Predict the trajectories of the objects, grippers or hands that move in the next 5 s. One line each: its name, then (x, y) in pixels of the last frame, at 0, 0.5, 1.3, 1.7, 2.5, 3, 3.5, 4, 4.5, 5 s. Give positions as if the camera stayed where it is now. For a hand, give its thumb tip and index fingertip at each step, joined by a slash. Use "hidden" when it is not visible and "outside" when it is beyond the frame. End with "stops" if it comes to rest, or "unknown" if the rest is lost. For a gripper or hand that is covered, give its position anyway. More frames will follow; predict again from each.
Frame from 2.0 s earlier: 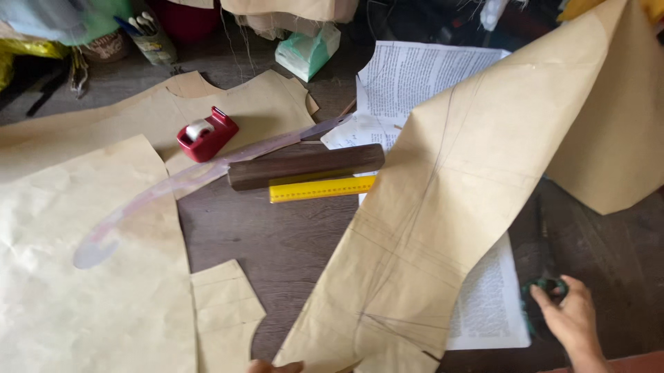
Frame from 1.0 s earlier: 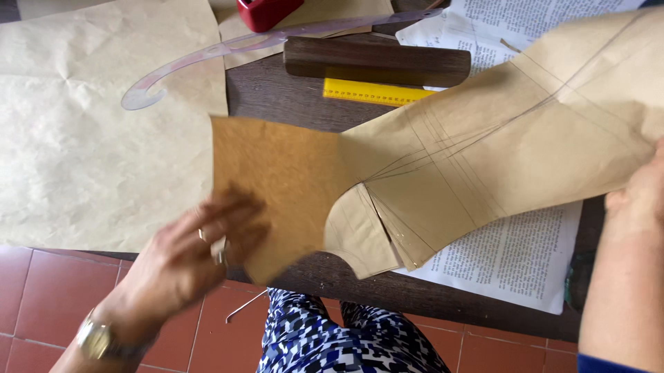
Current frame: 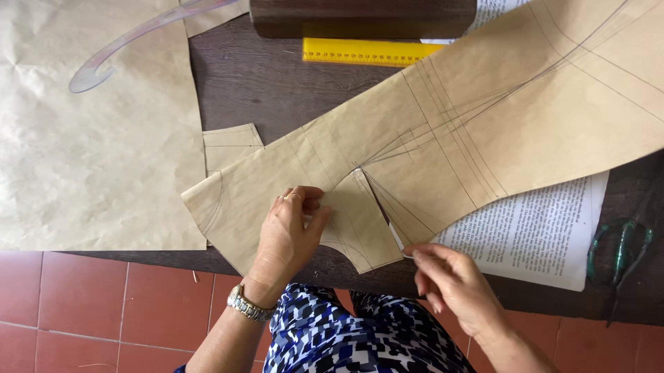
left hand: (327, 210)/(320, 198) (329, 213)/(325, 203) (341, 179)/(350, 167) (363, 204)/(377, 183) (365, 205)/(377, 184) (366, 204)/(377, 185) (363, 204)/(375, 183) (366, 206)/(375, 183) stops
right hand: (419, 263)/(405, 253) (403, 257)/(404, 261) (415, 255)/(417, 265) (430, 239)/(429, 245) (388, 268)/(391, 265) (378, 264)/(384, 262) (391, 271)/(391, 264) (425, 255)/(419, 264) (423, 245)/(422, 263) (425, 242)/(425, 265)

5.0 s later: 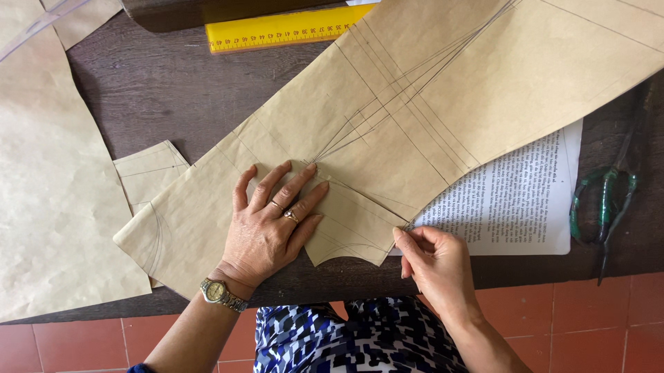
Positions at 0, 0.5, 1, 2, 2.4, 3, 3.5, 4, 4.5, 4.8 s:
left hand: (321, 213)/(326, 183) (321, 212)/(326, 183) (328, 218)/(327, 183) (349, 236)/(374, 217) (359, 240)/(379, 227) (351, 245)/(390, 229) (361, 244)/(388, 231) (387, 224)/(397, 213) (388, 204)/(388, 199) (389, 206)/(389, 198)
right hand: (394, 234)/(398, 259) (395, 234)/(396, 255) (412, 231)/(412, 236) (415, 227)/(414, 202) (439, 214)/(417, 207) (439, 212)/(417, 207) (437, 212)/(416, 206) (404, 229)/(414, 205) stops

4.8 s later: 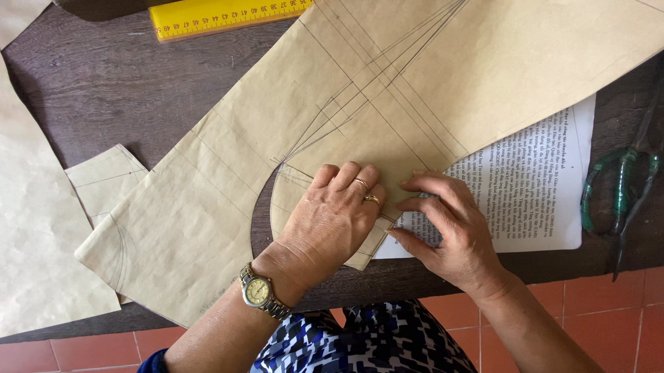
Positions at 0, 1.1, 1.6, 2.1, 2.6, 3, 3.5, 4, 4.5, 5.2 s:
long brown paper pattern piece with pencil lines: (371, 102) (372, 95) (366, 94) (372, 95) (370, 96) (371, 90) (383, 97) (399, 98) (365, 103) (373, 95)
dark wooden block: (122, 7) (122, 7) (122, 7) (122, 7) (122, 7) (122, 7) (122, 7) (122, 7) outside (92, 16)
left hand: (371, 206)/(372, 196) (377, 211)/(376, 196) (304, 209)/(300, 170) (324, 235)/(340, 198) (331, 264)/(381, 219) (342, 267)/(384, 222) (364, 259)/(380, 227) (353, 208)/(362, 185) outside (111, 64)/outside
right hand: (389, 227)/(401, 208) (384, 221)/(399, 211) (380, 224)/(398, 211) (381, 224)/(398, 212) (403, 216)/(402, 205) (408, 238)/(390, 223) (374, 223)/(361, 220) (379, 214)/(364, 213) (361, 223)/(348, 217) (351, 229)/(340, 223)

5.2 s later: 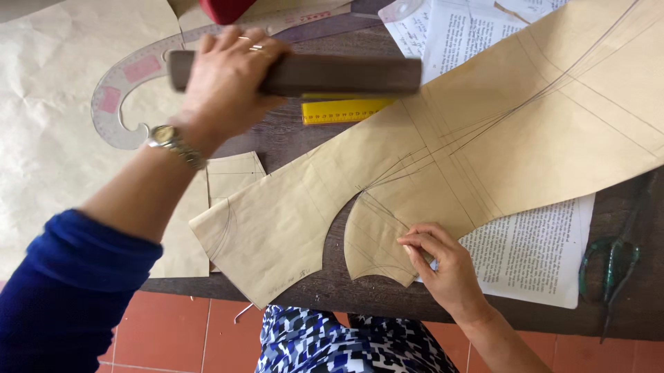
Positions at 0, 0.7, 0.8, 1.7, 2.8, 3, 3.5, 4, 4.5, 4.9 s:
dark wooden block: (296, 75) (335, 216) (336, 217) (320, 206) stops
red tape dispenser: (226, 7) (226, 7) (226, 7) (226, 7) (226, 7) (226, 7) (226, 7) outside (257, 16) (275, 45)
left hand: (285, 100)/(289, 51) (314, 224)/(340, 197) (313, 226)/(337, 197) (418, 281)/(403, 224) (434, 314)/(428, 250) (435, 314)/(430, 253) (415, 241)/(417, 227) (241, 20)/outside (256, 50)/outside (272, 78)/(263, 26)
right hand: (409, 249)/(399, 243) (411, 242)/(400, 240) (413, 241)/(400, 241) (423, 240)/(410, 236) (442, 256)/(447, 255) (450, 254)/(451, 253) (426, 122)/(421, 128) outside outside (284, 36)/(293, 40)

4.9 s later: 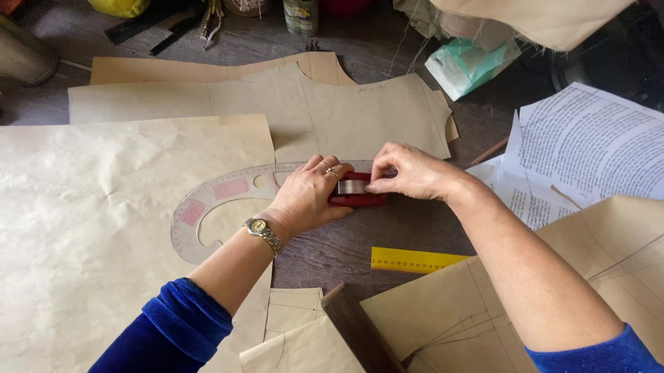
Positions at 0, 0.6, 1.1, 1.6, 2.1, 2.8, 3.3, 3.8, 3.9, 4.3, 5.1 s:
red tape dispenser: (357, 190) (366, 189) (368, 190) (367, 189) (370, 190) (346, 184) stops
strip of clear tape: hidden (410, 186) (418, 186) (423, 186) (421, 183) (442, 170) (486, 340) outside outside outside (487, 368)
left hand: (347, 215)/(349, 171) (366, 217)/(368, 164) (361, 212)/(367, 173) (361, 213)/(366, 174) (391, 200)/(390, 173) (415, 156)/(413, 161) (452, 320)/(452, 315) (491, 355)/(489, 346) (485, 358)/(485, 334) (493, 354)/(485, 349) (472, 343)/(463, 342)
right hand: (370, 189)/(376, 191) (429, 187)/(430, 190) (442, 190)/(437, 185) (450, 188)/(452, 192) (450, 194)/(450, 186) (459, 188)/(457, 177) (516, 372)/(514, 364) outside outside outside outside

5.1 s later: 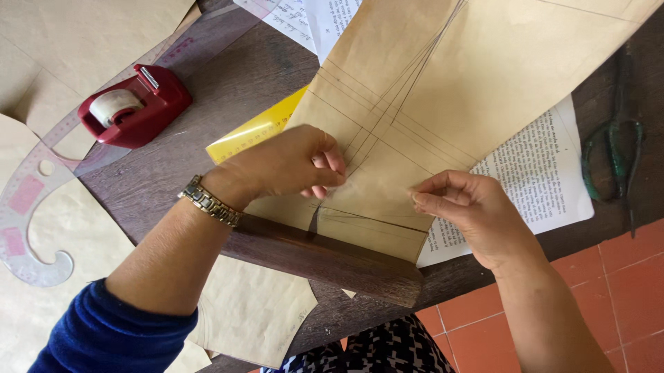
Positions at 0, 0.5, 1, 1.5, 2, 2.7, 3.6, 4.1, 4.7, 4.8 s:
strip of clear tape: (378, 191) (384, 198) (375, 212) (406, 207) (422, 213) (425, 213) (525, 216) (538, 219) (519, 168) (510, 157)
left hand: (343, 180)/(340, 184) (343, 183)/(343, 188) (335, 208)/(337, 205) (380, 205)/(377, 201) (410, 221)/(410, 209) (415, 219)/(408, 208) (400, 236)/(402, 220) (401, 239)/(417, 206) (407, 232)/(419, 207) (407, 228)/(416, 209)
right hand: (417, 204)/(415, 194) (423, 210)/(421, 202) (412, 228)/(411, 220) (436, 219)/(436, 213) (437, 221)/(434, 213) (437, 217)/(439, 213) (604, 256)/(598, 251) (579, 248)/(566, 224) (588, 163)/(552, 168) (550, 142)/(514, 156)

